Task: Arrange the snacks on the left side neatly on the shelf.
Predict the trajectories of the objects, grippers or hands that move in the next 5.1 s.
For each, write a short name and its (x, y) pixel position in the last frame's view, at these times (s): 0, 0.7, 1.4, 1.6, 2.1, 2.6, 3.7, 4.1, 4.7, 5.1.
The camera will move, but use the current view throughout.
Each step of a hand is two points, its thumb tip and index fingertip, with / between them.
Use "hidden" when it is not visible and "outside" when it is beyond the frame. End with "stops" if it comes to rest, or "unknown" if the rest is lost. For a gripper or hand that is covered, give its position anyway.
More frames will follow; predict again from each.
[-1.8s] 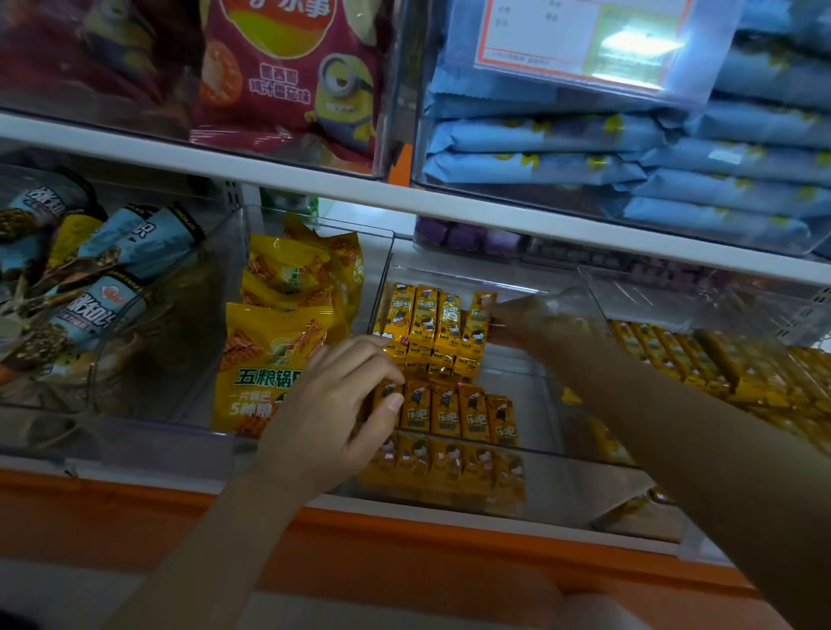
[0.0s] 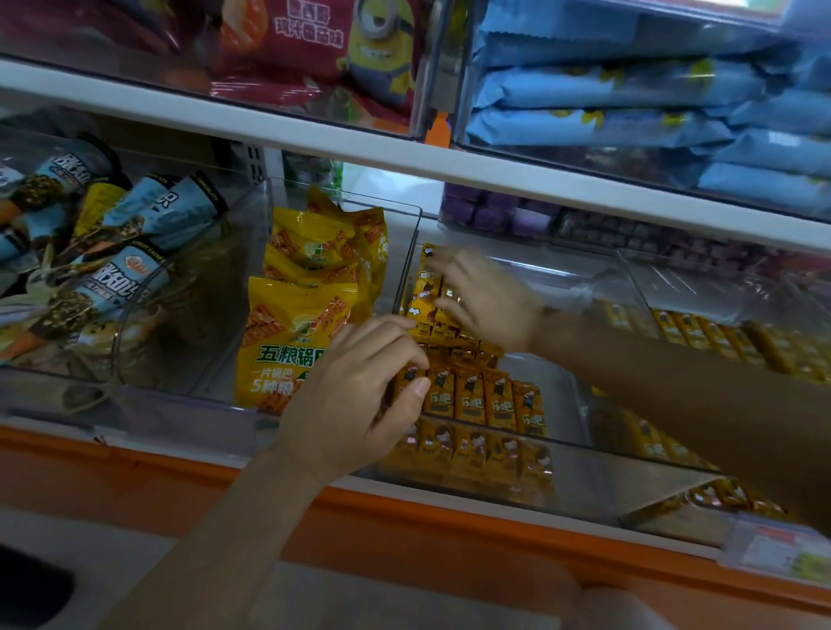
small yellow wrapped snack bar: hidden hidden (506, 290) (506, 290) (495, 302) stops
right hand: (431, 304)/(426, 266) (412, 326)/(424, 260) (458, 354)/(435, 271) (461, 356)/(435, 271) (485, 302)/(467, 310) (466, 280)/(486, 281) (422, 346)/(430, 355) unknown

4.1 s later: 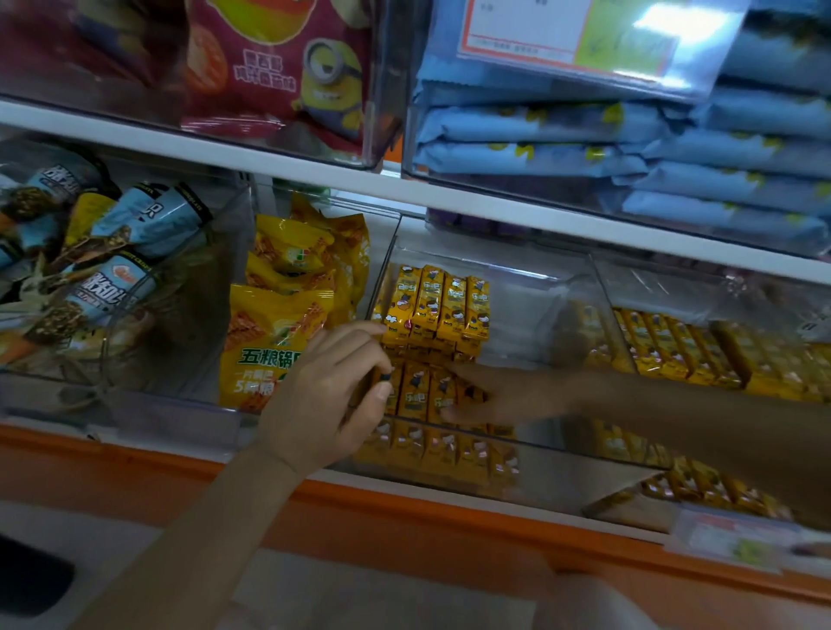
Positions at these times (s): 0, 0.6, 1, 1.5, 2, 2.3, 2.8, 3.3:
left hand: (387, 360)/(381, 370) (428, 396)/(417, 377) (458, 464)/(465, 412) (458, 462)/(459, 413) (458, 458)/(461, 407) (461, 457)/(459, 409) (617, 423)/(601, 380) (698, 461)/(657, 428)

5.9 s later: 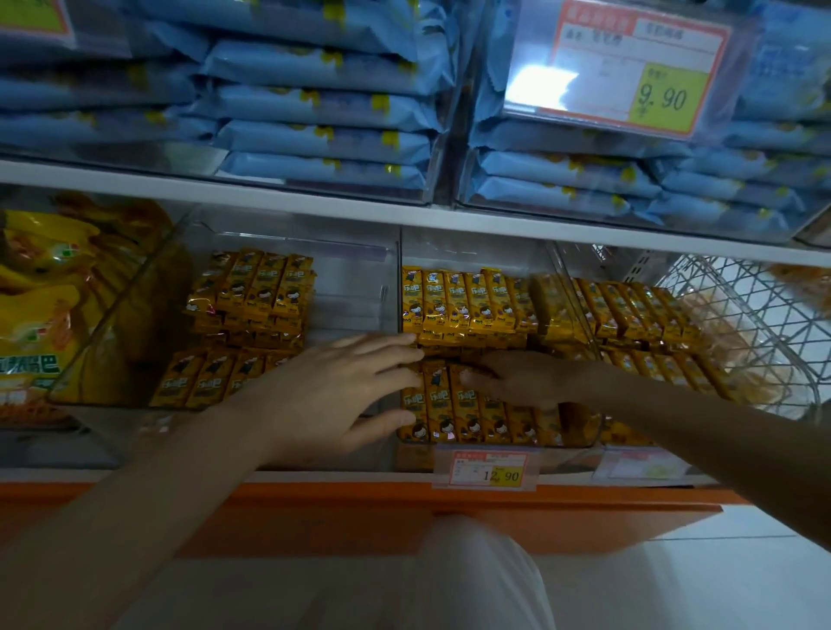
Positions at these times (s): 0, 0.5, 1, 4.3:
left hand: (415, 405)/(416, 382) (416, 406)/(417, 384) (417, 408)/(415, 390) (487, 352)/(528, 297)

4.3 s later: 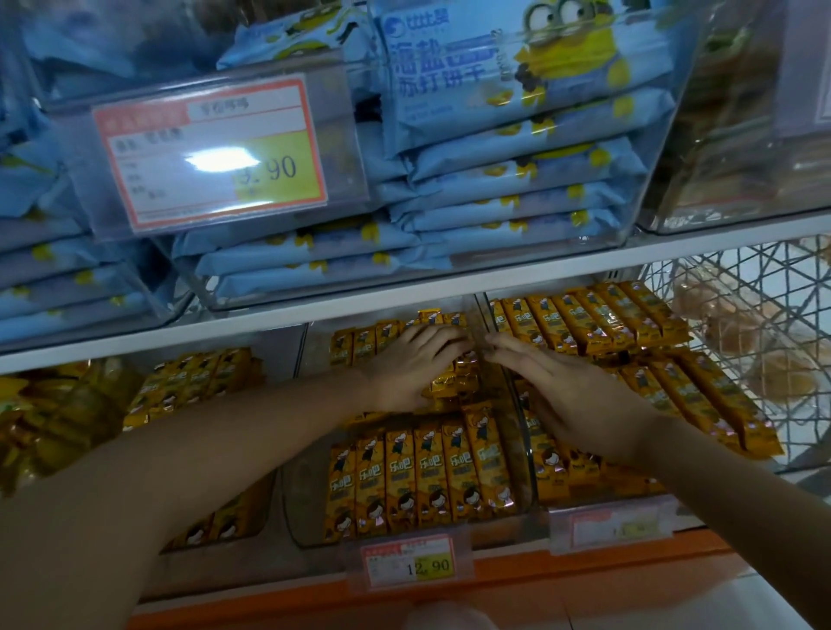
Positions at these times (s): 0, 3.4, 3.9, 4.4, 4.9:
left hand: (441, 403)/(471, 333) (352, 536)/(390, 477) (517, 395)/(532, 362) (520, 399)/(533, 361) (528, 395)/(543, 369)
right hand: (532, 399)/(481, 349) (432, 401)/(435, 386) (533, 383)/(522, 368) (516, 386)/(510, 379) (585, 326)/(563, 349)

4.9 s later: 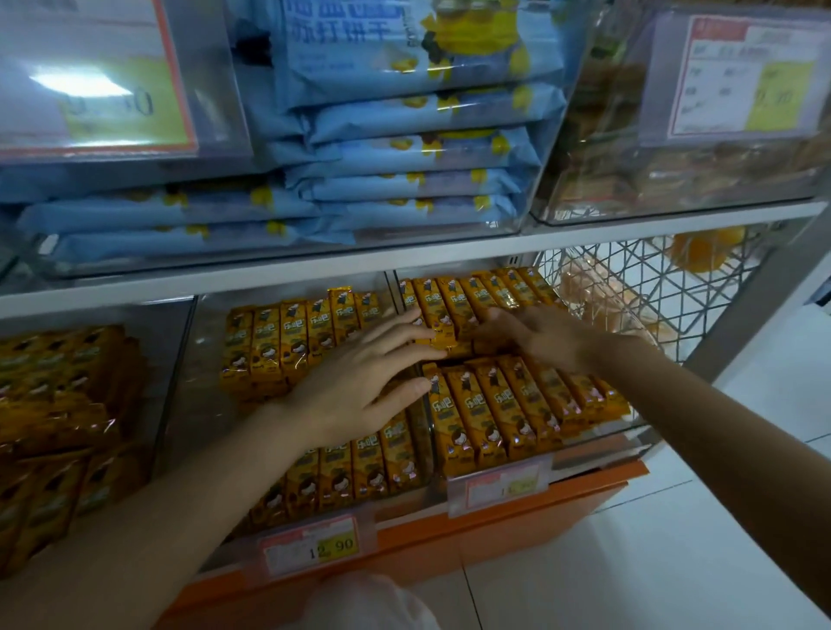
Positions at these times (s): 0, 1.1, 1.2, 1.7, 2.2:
left hand: (431, 373)/(447, 348) (552, 364)/(514, 343) (550, 365)/(511, 349) (534, 363)/(492, 361) (521, 354)/(484, 386)
right hand: (486, 308)/(467, 329) (543, 320)/(543, 344) (550, 327)/(545, 351) (535, 319)/(527, 342) (505, 332)/(515, 374)

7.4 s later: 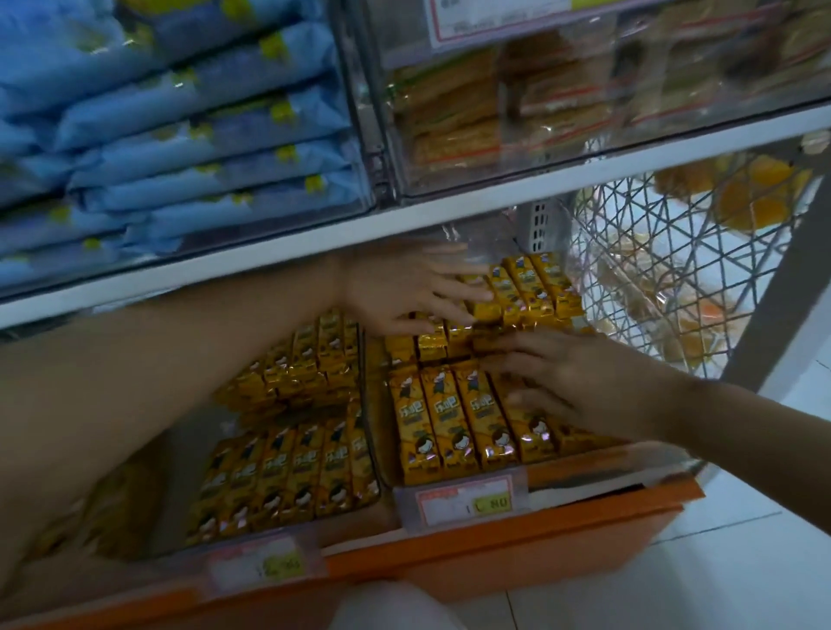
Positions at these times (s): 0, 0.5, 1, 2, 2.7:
right hand: (505, 395)/(477, 367) (420, 361)/(399, 289) (440, 360)/(407, 274) (552, 306)/(512, 260) (443, 419)/(448, 361)

